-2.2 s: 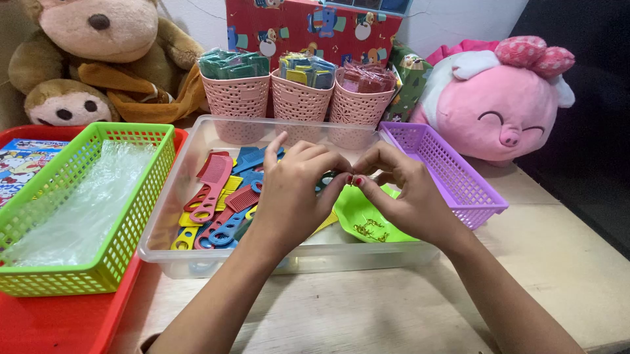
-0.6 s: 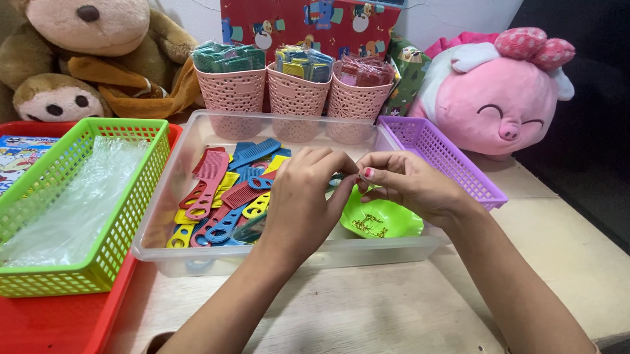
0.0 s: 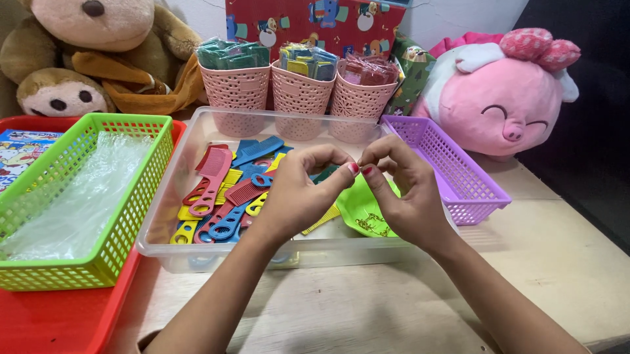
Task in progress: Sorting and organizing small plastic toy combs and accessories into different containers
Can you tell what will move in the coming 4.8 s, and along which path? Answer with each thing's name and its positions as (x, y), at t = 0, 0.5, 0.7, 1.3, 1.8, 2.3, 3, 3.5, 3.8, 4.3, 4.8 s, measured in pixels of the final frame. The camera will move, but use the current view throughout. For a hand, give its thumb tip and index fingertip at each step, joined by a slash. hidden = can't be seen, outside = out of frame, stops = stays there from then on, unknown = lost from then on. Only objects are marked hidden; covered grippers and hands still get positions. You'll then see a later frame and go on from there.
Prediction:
green comb in clear wrapper with label: (321, 177) (308, 204) (304, 208) (334, 191) (324, 186) (320, 184) (321, 198) (328, 185) (340, 196) (327, 195) (326, 194)
left hand: (351, 167)/(357, 172) (360, 175)/(361, 178) (358, 180)/(360, 182) (368, 187)/(363, 186) (353, 184)/(351, 192) (346, 180)/(348, 191) (351, 180)/(353, 198) (354, 196)/(350, 180) (353, 214)/(342, 219) stops
right hand: (364, 164)/(360, 164) (369, 172)/(359, 178) (374, 176)/(358, 184) (376, 194)/(373, 188) (363, 189)/(367, 185) (357, 175)/(359, 178) (360, 181)/(363, 184) (388, 154)/(389, 155) (405, 148)/(405, 139) (351, 184)/(349, 146) (349, 184)/(347, 146)

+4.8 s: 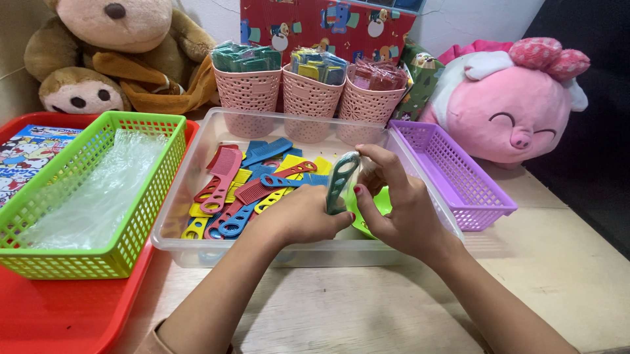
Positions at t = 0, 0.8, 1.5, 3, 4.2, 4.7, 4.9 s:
green comb in clear wrapper with label: (336, 195) (334, 192) (335, 189) (341, 140) (352, 157) stops
left hand: (356, 217)/(346, 217) (356, 214)/(343, 224) (340, 216)/(330, 210) (334, 143)/(308, 94) (342, 156)/(337, 117) stops
right hand: (358, 185)/(357, 148) (358, 183)/(356, 144) (359, 184)/(338, 160) (356, 186)/(354, 168) (364, 179)/(360, 181) (365, 178)/(362, 183) (367, 173)/(356, 170)

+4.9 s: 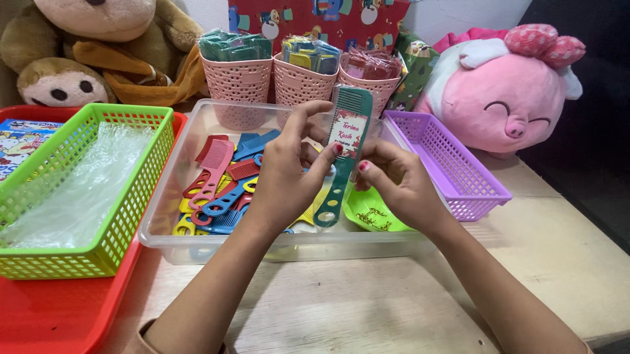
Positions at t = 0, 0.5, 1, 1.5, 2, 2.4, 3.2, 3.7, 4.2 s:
green comb in clear wrapper with label: (345, 149) (350, 139) (352, 111) (369, 109) (358, 116) (357, 135) (321, 34) (257, 10) (247, 14)
left hand: (336, 146)/(331, 109) (346, 152)/(339, 116) (339, 164)/(342, 137) (341, 182)/(351, 169) (343, 158)/(336, 132) (340, 167)/(341, 140) (260, 81)/(255, 53) (205, 26)/outside outside
right hand: (359, 165)/(347, 162) (366, 157)/(367, 158) (360, 157)/(359, 145) (369, 153)/(369, 151) (364, 157)/(366, 151) (361, 157)/(363, 151) (307, 64)/(305, 42) (272, 34)/(264, 23) (258, 41)/(248, 27)

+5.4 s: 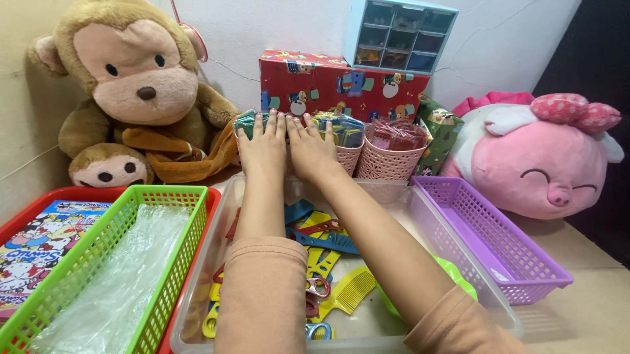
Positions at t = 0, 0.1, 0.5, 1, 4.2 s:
left hand: (274, 139)/(282, 115) (276, 140)/(281, 115) (277, 157)/(281, 117) (316, 124)/(337, 93) unknown
right hand: (296, 151)/(289, 118) (296, 148)/(287, 119) (300, 141)/(286, 117) (293, 145)/(280, 117) (338, 216)/(330, 205)

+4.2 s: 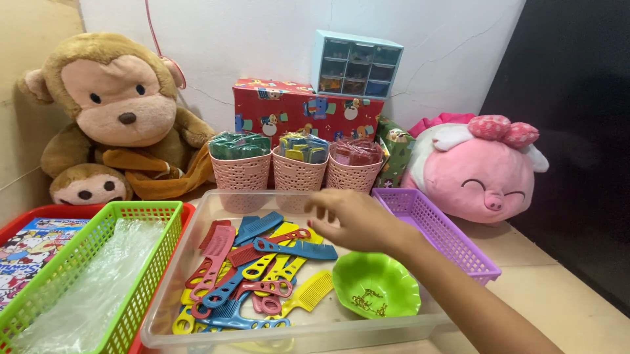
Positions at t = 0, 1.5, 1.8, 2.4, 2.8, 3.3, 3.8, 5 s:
right hand: (313, 222)/(307, 213) (352, 277)/(339, 291) (352, 276)/(339, 290) (341, 266)/(330, 255) (341, 270)/(339, 256) (354, 253)/(356, 264) (433, 228)/(433, 228) (321, 301)/(323, 297)

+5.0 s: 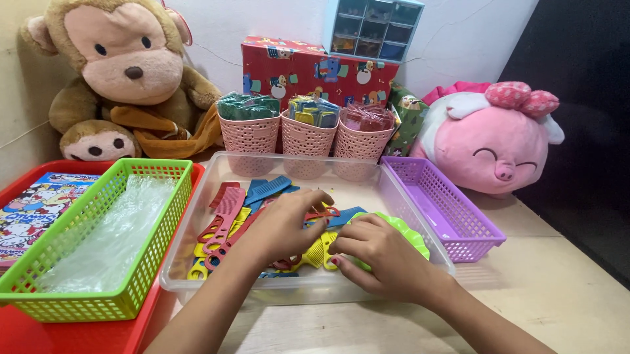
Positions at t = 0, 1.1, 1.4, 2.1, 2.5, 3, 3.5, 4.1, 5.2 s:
blue plastic comb: (340, 218) (340, 218) (340, 218) (340, 218) (305, 248) (320, 207) (373, 189) (387, 182) (397, 194)
left hand: (321, 222)/(328, 207) (283, 239)/(286, 224) (299, 215)/(315, 182) (296, 240)/(304, 210) (322, 263)/(320, 223) (299, 216)/(289, 214) (339, 228)/(339, 220) (346, 240)/(353, 218) (337, 224)/(338, 206)
right hand: (333, 260)/(334, 257) (334, 261)/(332, 260) (334, 259)/(326, 256) (334, 260)/(336, 261) (334, 259)/(331, 260) (335, 257)/(333, 254) (358, 209)/(358, 201) (379, 191)/(369, 188) (381, 200)/(373, 185)

